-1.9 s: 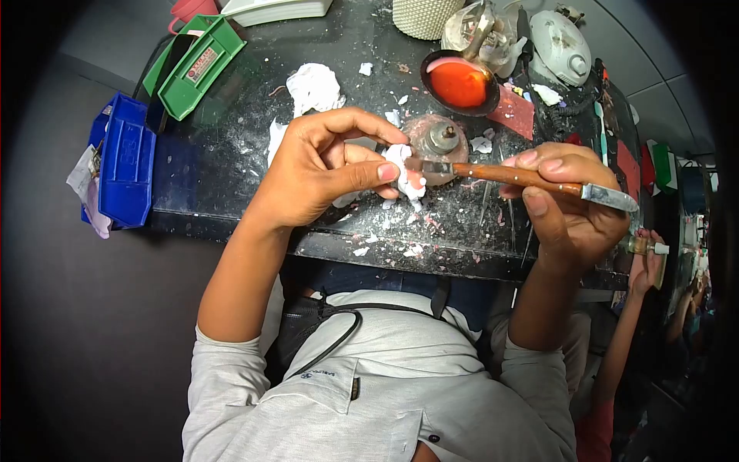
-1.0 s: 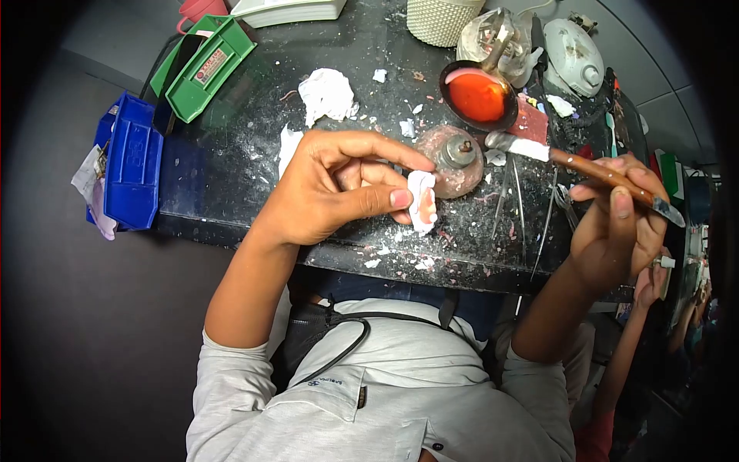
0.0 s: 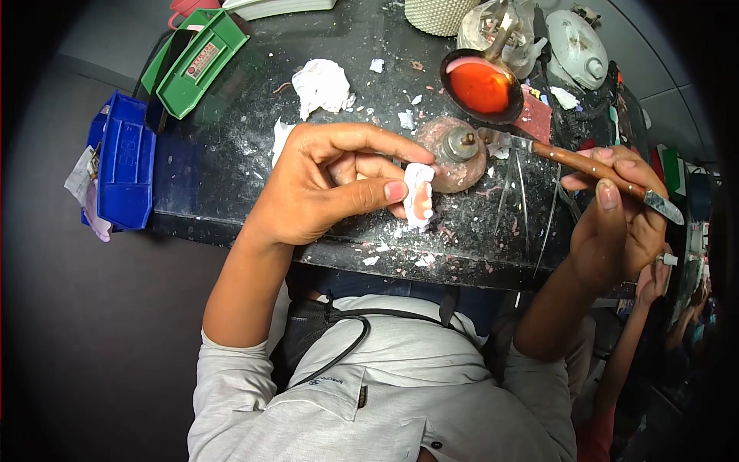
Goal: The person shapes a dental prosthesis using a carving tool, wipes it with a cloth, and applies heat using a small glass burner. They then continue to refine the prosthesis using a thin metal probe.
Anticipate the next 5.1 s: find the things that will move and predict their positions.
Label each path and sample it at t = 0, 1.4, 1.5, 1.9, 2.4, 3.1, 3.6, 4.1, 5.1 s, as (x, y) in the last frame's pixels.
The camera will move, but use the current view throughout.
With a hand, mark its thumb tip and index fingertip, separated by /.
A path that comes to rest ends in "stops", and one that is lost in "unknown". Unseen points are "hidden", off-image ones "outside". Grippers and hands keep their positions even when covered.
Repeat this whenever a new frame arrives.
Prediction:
wooden-handled wax knife: (587, 165) (547, 203) (547, 203) (575, 196) (587, 150) (570, 195) (542, 211) (542, 212) (590, 165)
right hand: (609, 188)/(623, 150) (568, 226)/(592, 191) (568, 225)/(592, 189) (608, 222)/(623, 180) (609, 176)/(625, 144) (610, 222)/(630, 184) (566, 235)/(589, 206) (566, 235)/(591, 209) (630, 196)/(636, 150)

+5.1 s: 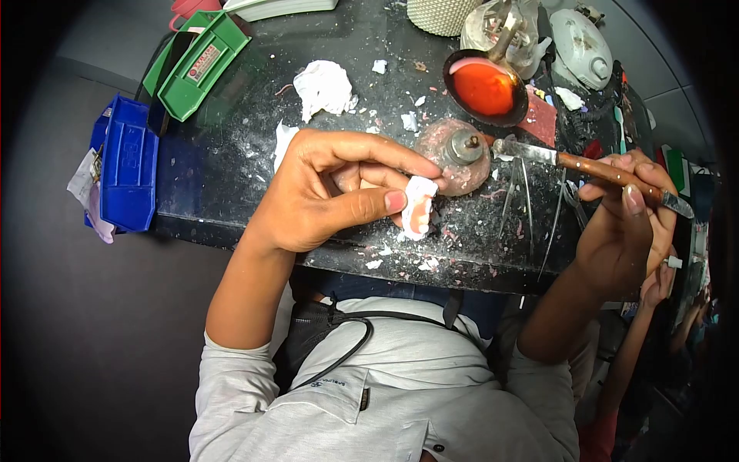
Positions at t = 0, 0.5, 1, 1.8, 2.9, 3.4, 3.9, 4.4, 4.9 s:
white dental cast with pink wax prosthesis: (418, 208) (418, 207) (417, 199) (393, 154) (385, 157) (382, 159) (376, 155) (367, 149) (354, 141)
wooden-handled wax knife: (596, 169) (599, 173) (601, 178) (564, 164) stops
left hand: (401, 198)/(426, 169) (403, 201)/(426, 170) (400, 189)/(421, 161) (381, 137)/(392, 126) (367, 137)/(398, 121) (364, 138)/(400, 121) (361, 135)/(400, 120) (353, 131)/(395, 110) (347, 124)/(387, 104)
right hand: (636, 201)/(642, 153) (641, 197)/(642, 152) (643, 197)/(643, 156) (573, 146)/(576, 144) stops

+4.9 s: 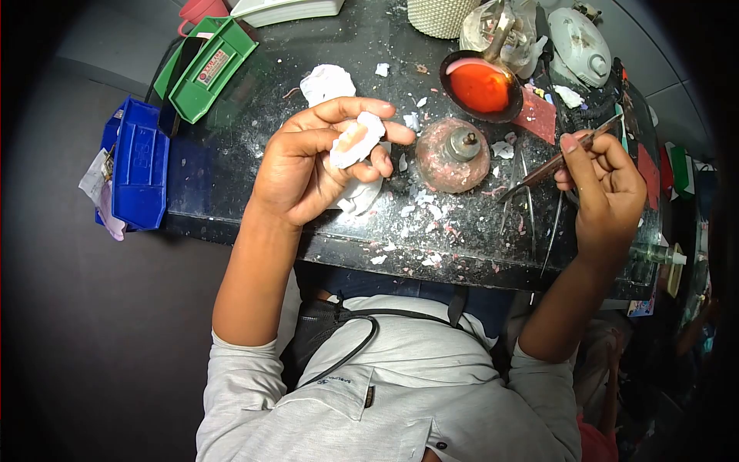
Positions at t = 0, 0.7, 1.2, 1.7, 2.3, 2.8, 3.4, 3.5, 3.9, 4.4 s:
white dental cast with pink wax prosthesis: (357, 140) (375, 119) (370, 200) (382, 245) (389, 266) (407, 255) (409, 270) (406, 273) (410, 262) (414, 270)
wooden-handled wax knife: (561, 162) (501, 160) stops
flat metal carving tool: (505, 209) (505, 209) (505, 209) (505, 209) (533, 209) (541, 211) (542, 213) (547, 216) (570, 282) (534, 302)
left hand: (350, 124)/(388, 105) (365, 114)/(387, 83) (400, 226)/(356, 161) (420, 248)/(372, 221) (418, 262)/(393, 239) (404, 278)/(428, 210) (403, 301)/(430, 218) (400, 309)/(429, 220) (429, 299)/(413, 224) (439, 302)/(400, 239)
right hand: (569, 142)/(570, 141) (548, 139)/(543, 137) (525, 257)/(539, 238) (491, 231)/(506, 225) (548, 240)/(548, 229) (560, 245)/(559, 249) (559, 262)/(557, 239) (563, 264)/(563, 244) (549, 273)/(555, 259) (510, 268)/(507, 248)

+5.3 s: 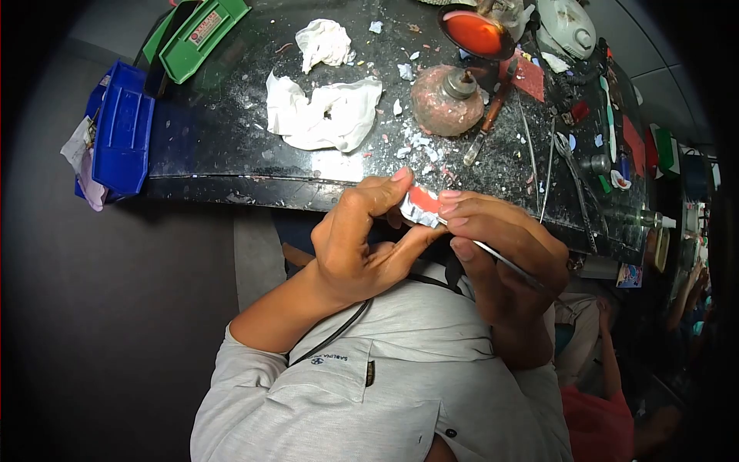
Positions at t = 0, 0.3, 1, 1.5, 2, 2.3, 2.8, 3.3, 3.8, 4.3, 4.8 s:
flat metal carving tool: (497, 254) (500, 255) (525, 258) (536, 234) (515, 265) (520, 258) (515, 267) (518, 266) (519, 250) (601, 185) (522, 245)
left hand: (442, 227)/(400, 171) (443, 229)/(401, 174) (443, 236)/(414, 171) (433, 236)/(427, 161) (434, 246)/(435, 165) (431, 247)/(437, 166) (432, 245)/(440, 168) (428, 238)/(448, 163) (427, 239)/(436, 165) (429, 249)/(428, 169) (435, 256)/(432, 168)
right hand: (459, 239)/(459, 222) (463, 235)/(463, 223) (477, 240)/(478, 229) (500, 229)/(494, 219) (468, 245)/(465, 215) (467, 244)/(462, 222) (465, 239)/(462, 221) (462, 243)/(459, 231) (463, 234)/(457, 218) (578, 175)/(570, 169) (502, 236)/(501, 207)

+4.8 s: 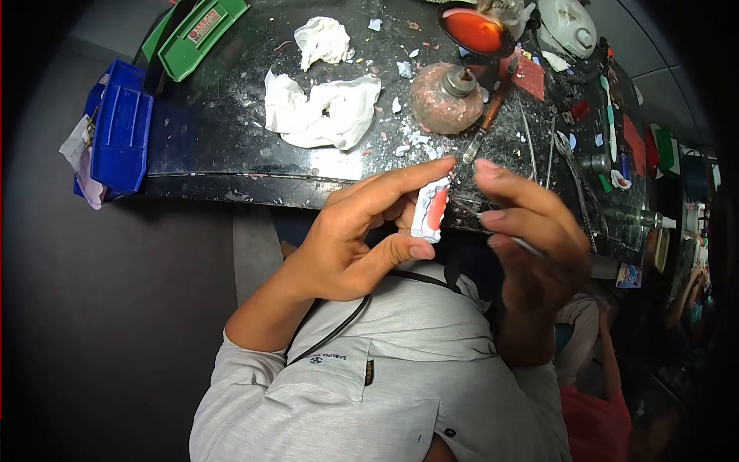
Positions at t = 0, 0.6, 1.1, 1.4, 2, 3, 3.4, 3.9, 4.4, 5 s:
white dental cast with pink wax prosthesis: (431, 209) (429, 209) (420, 192) (404, 181) (405, 203) (410, 233) (393, 226) (417, 199) stops
flat metal carving tool: (522, 244) (521, 257) (531, 240) (560, 213) (504, 277) (498, 276) (531, 236) (493, 242) (492, 249) (488, 248)
left hand: (434, 255)/(432, 166) (430, 251)/(441, 160) (424, 225)/(432, 148) (355, 154)/(425, 176) (358, 159)/(411, 216) (371, 170)/(425, 237) (375, 154)/(402, 241) (384, 180)/(430, 198) (381, 181)/(435, 186) (376, 177)/(435, 184)
right hand: (501, 235)/(501, 205) (462, 235)/(463, 221) (486, 242)/(477, 220) (559, 217)/(542, 196) (454, 251)/(452, 227) (446, 245)/(449, 229) (514, 222)/(505, 206) (462, 231)/(460, 209) (455, 229)/(449, 211) (451, 229)/(445, 208)

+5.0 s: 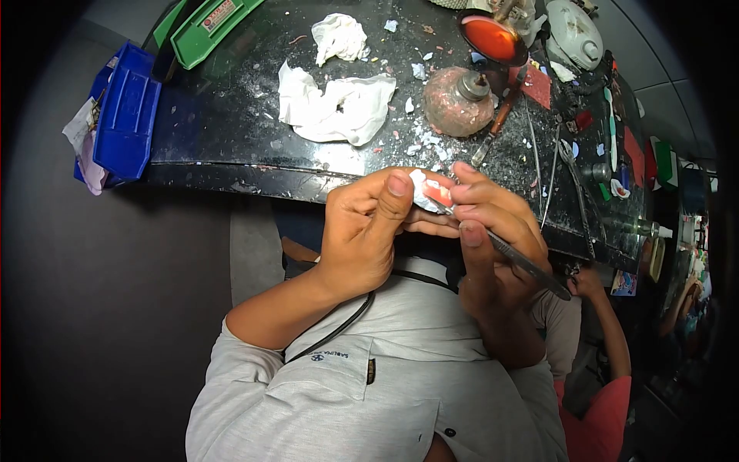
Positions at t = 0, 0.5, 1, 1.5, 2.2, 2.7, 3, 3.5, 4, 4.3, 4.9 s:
white dental cast with pink wax prosthesis: (433, 193) (433, 185) (403, 152) (365, 108) (345, 78) (349, 84) (350, 85) (346, 84) (342, 83) (357, 88) (358, 88)
flat metal carving tool: (502, 245) (492, 237) (559, 204) (533, 134) (542, 139) stops
round wax-speckled glass burner: (460, 102) (460, 102) (460, 102) (460, 102) (447, 124) (420, 142) (421, 143) (419, 144) (439, 131) (429, 139) (424, 145)
left hand: (395, 172)/(448, 183) (392, 167)/(446, 176) (376, 147)/(416, 123) (366, 126)/(372, 79) (334, 91)/(327, 59) (345, 104)/(319, 62) (344, 107)/(322, 61) unknown
right hand: (463, 226)/(459, 207) (485, 228)/(454, 216) (592, 199)/(565, 192) (514, 161)/(540, 166) (431, 151)/(479, 92) (409, 179)/(440, 98) (408, 180)/(436, 98) (408, 181)/(440, 101) (418, 164)/(461, 95) (411, 171)/(452, 95) (408, 180)/(439, 102)

